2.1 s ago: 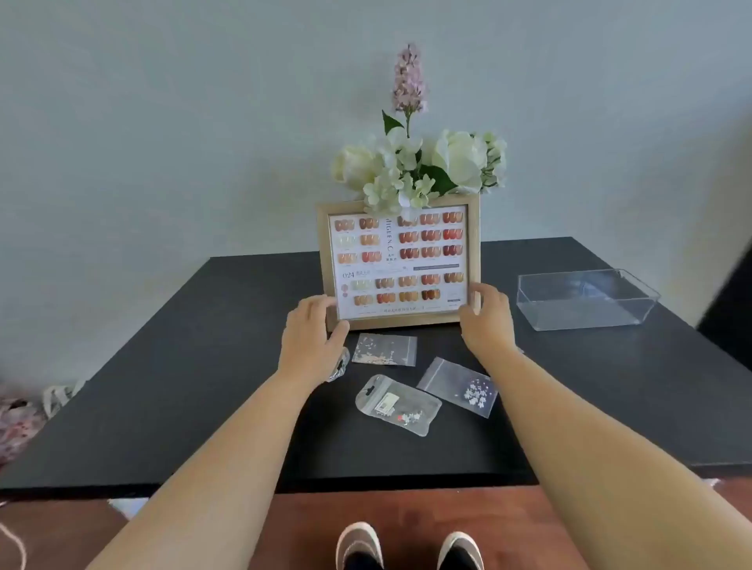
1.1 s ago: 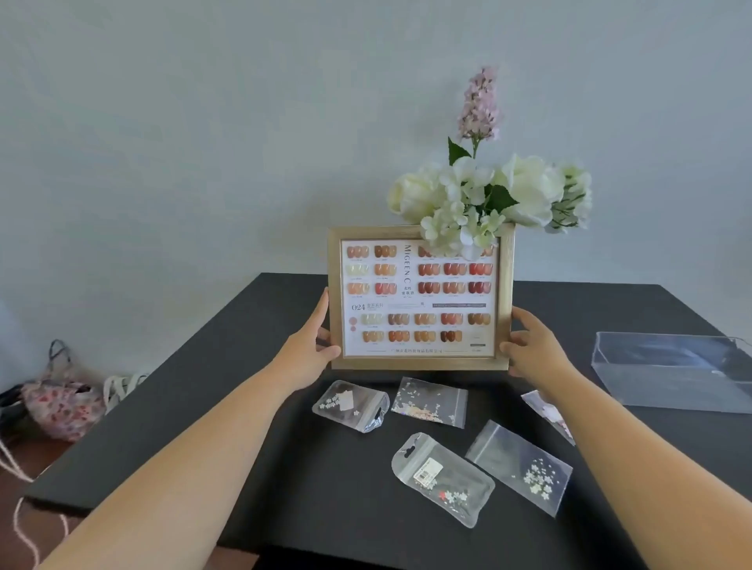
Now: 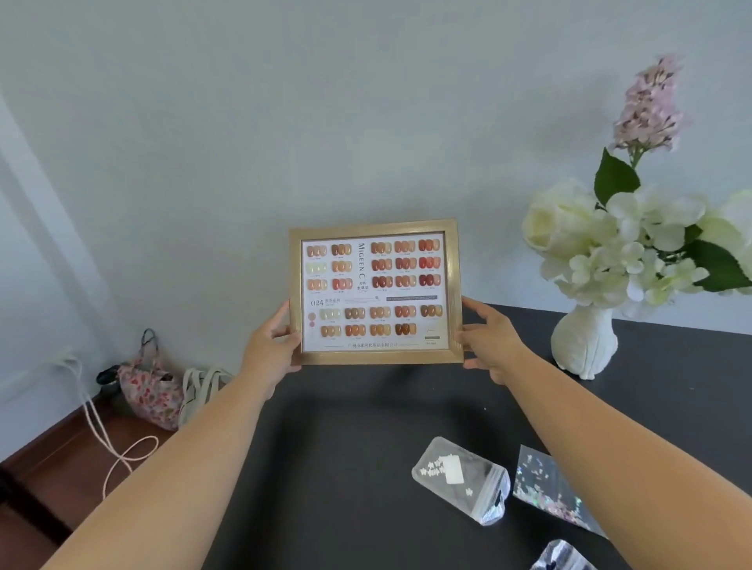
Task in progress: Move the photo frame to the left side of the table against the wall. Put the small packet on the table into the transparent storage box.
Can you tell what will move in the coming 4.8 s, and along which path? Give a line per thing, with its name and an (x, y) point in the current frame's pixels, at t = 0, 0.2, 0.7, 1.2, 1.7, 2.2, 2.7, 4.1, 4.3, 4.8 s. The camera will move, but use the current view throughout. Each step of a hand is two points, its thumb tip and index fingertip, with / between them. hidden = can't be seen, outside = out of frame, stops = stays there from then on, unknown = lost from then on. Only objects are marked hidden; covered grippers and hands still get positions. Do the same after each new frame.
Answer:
wooden photo frame with nail color chart: (375, 294) (385, 277) (405, 267) (414, 263) (418, 270) stops
rounded clear pouch with white stars: (462, 479) (462, 479) (462, 479) (462, 479) (462, 479) (462, 479) (462, 479) (457, 475) (456, 477) (485, 487)
zip bag with multicolored sequins: (555, 492) (555, 492) (555, 492) (555, 492) (555, 492) (555, 492) (555, 492) (553, 474) (558, 476) (590, 463)
left hand: (307, 328)/(295, 296) (324, 307)/(313, 285) (353, 285)/(351, 275) (358, 289)/(356, 268) (359, 303)/(351, 274) (359, 318)/(347, 285) (356, 321)/(341, 290) (467, 493)/(449, 443) (468, 503)/(447, 457) (513, 507)/(497, 455)
right hand: (442, 331)/(456, 299) (447, 314)/(460, 286) (467, 308)/(475, 281) (470, 303)/(481, 276) (476, 312)/(488, 286) (477, 321)/(487, 292) (474, 323)/(494, 295) (558, 504)/(575, 446) (563, 507)/(575, 460) (601, 481)/(607, 466)

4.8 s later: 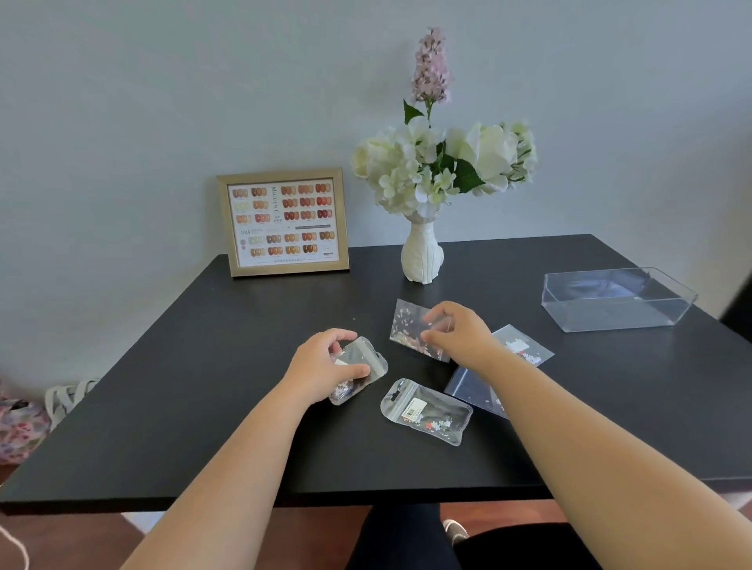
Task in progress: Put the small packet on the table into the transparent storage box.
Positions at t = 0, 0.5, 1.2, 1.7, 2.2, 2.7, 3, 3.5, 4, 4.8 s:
rounded clear pouch with white stars: (356, 369) (486, 309) (616, 300) (591, 295) (583, 306) (583, 306) (583, 306) hidden hidden hidden
zip bag with multicolored sequins: (421, 329) (596, 281) (642, 276) (634, 289) (621, 302) (621, 302) (621, 302) hidden hidden hidden
zip bag with white flower charms: (474, 391) (474, 391) (474, 391) (474, 391) (474, 391) (485, 395) (484, 388) (548, 320) (604, 271) (598, 307)
small labeled bag with red and white charms: (522, 348) (522, 348) (522, 348) (522, 348) (522, 348) (522, 348) (520, 343) (594, 276) (639, 284) hidden
left hand: (371, 370)/(359, 341) (480, 304)/(501, 308) (603, 290)/(622, 292) (585, 278)/(592, 260) (555, 289)/(560, 275) (493, 382)/(488, 356) (493, 397)/(478, 360) (543, 316)/(549, 313) (596, 256)/(610, 255) (527, 310)/(535, 304)
right hand: (424, 335)/(426, 324) (629, 285)/(611, 275) (676, 269)/(650, 265) (663, 272)/(627, 282) (645, 280)/(628, 273) (556, 332)/(544, 330) (518, 352)/(531, 339) (616, 287)/(603, 284) (679, 283)/(642, 280) (654, 291)/(626, 288)

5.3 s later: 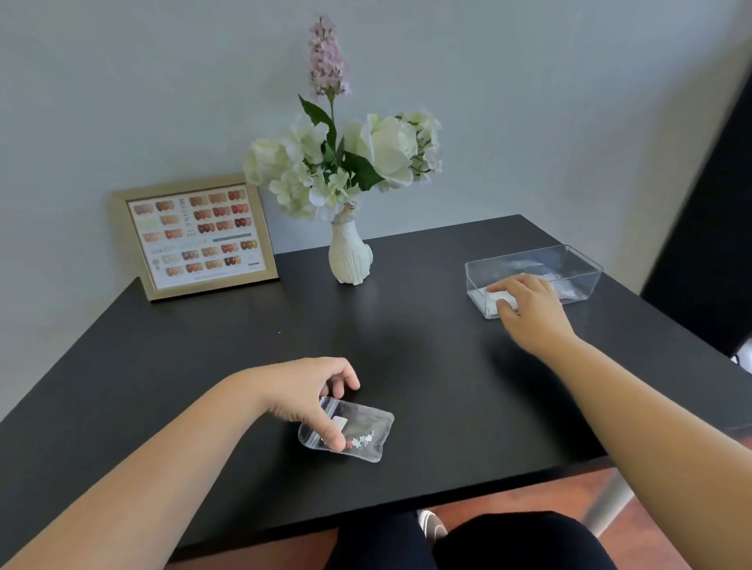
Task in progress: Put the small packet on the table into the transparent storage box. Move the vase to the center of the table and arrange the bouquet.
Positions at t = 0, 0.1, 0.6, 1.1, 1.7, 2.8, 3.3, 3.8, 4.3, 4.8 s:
rounded clear pouch with colorful charms: (347, 429) (345, 429) (434, 347) (510, 260) (520, 295) (527, 300) stops
left hand: (345, 446)/(359, 390) (342, 451)/(353, 397) (419, 347)/(436, 339) (495, 266)/(510, 244) (496, 264)/(496, 286) (380, 341)/(367, 314) (319, 326)/(305, 302) (316, 313)/(306, 291) (317, 310)/(306, 290) (346, 264)/(333, 245)
right hand: (505, 301)/(490, 291) (504, 301)/(490, 290) (546, 308)/(544, 274) (563, 320)/(557, 276) (565, 318)/(555, 277) (469, 331)/(449, 319) (383, 310)/(377, 296) (372, 306)/(363, 294) (373, 296)/(368, 275) (359, 264)/(368, 240)

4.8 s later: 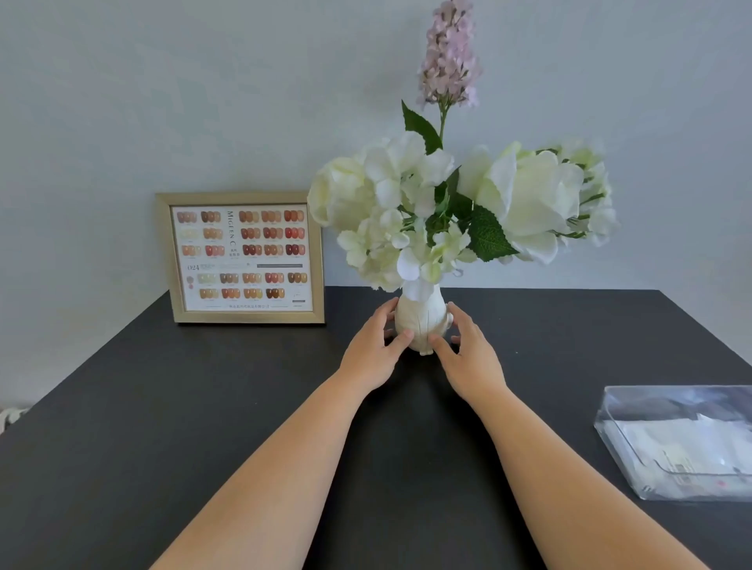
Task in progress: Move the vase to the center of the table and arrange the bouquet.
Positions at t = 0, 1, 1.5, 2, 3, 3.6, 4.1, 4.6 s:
white ceramic vase: (422, 316) (419, 293) stops
white rose and hydrangea bouquet: (456, 209) (447, 193) (443, 196) (443, 181) (442, 152) (441, 167) (452, 181) (429, 190)
pink lilac stem: (450, 55) (444, 56) (451, 34) stops
left hand: (413, 332)/(400, 299) (407, 310)/(396, 286) (385, 288)/(369, 270) (412, 231)/(385, 165) (406, 143)/(398, 122) (401, 143)/(388, 82) (423, 134)/(432, 104) (416, 168)/(423, 159)
right hand: (432, 335)/(449, 302) (431, 313)/(446, 282) (472, 271)/(524, 243) (481, 231)/(493, 174) (482, 185)/(480, 172) (494, 202)/(461, 175) (510, 210)/(535, 162) (491, 140)/(485, 109)

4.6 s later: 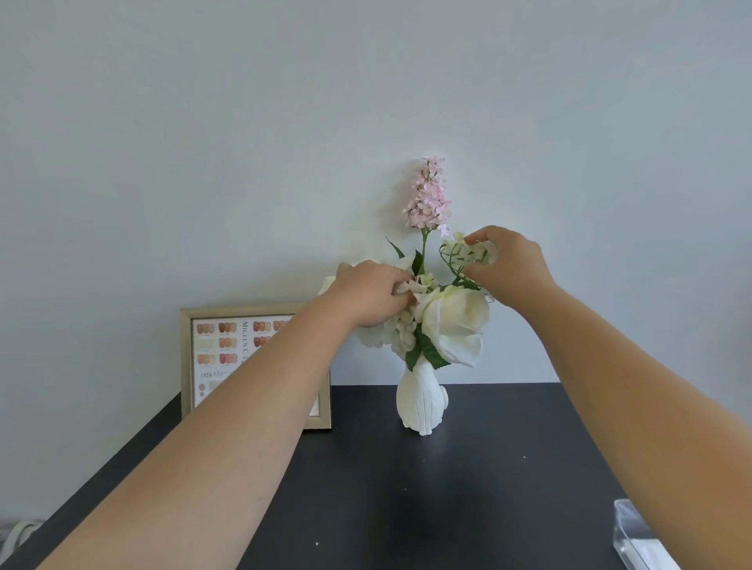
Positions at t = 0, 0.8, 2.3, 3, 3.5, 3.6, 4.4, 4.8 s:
white rose and hydrangea bouquet: (423, 303) (439, 305) (426, 306) stops
left hand: (410, 288)/(415, 278) (392, 269)/(397, 257) (352, 290)/(345, 275) (369, 282)/(363, 271) (382, 274)/(371, 275) (390, 274)/(379, 277) (369, 260)/(372, 256) (371, 280)/(381, 276)
right hand: (471, 266)/(463, 243) (513, 281)/(528, 273) (464, 263)/(467, 246) (403, 309)/(394, 289) (415, 307)/(407, 297) (416, 306)/(409, 296) (424, 307)/(417, 289) (416, 311)/(410, 294)

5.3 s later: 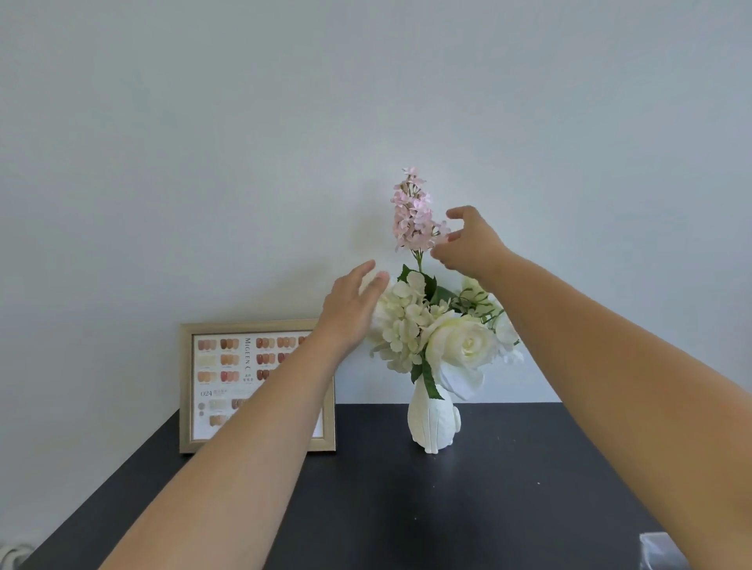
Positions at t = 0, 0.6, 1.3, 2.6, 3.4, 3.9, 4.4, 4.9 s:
pink lilac stem: (416, 213) (421, 199) (412, 143) (412, 240) (423, 246) stops
left hand: (381, 270)/(374, 259) (421, 317)/(394, 290) (422, 318)/(400, 296) (422, 316)/(398, 295) (418, 310)/(389, 275) (416, 345)/(379, 298) (415, 317)/(400, 282) (383, 302)/(361, 270)
right hand: (437, 251)/(446, 218) (431, 262)/(444, 250) (426, 209)/(447, 173) (435, 276)/(436, 247) (423, 235)/(429, 230) (499, 229)/(500, 224) (477, 294)/(463, 288) (524, 253)/(498, 263)

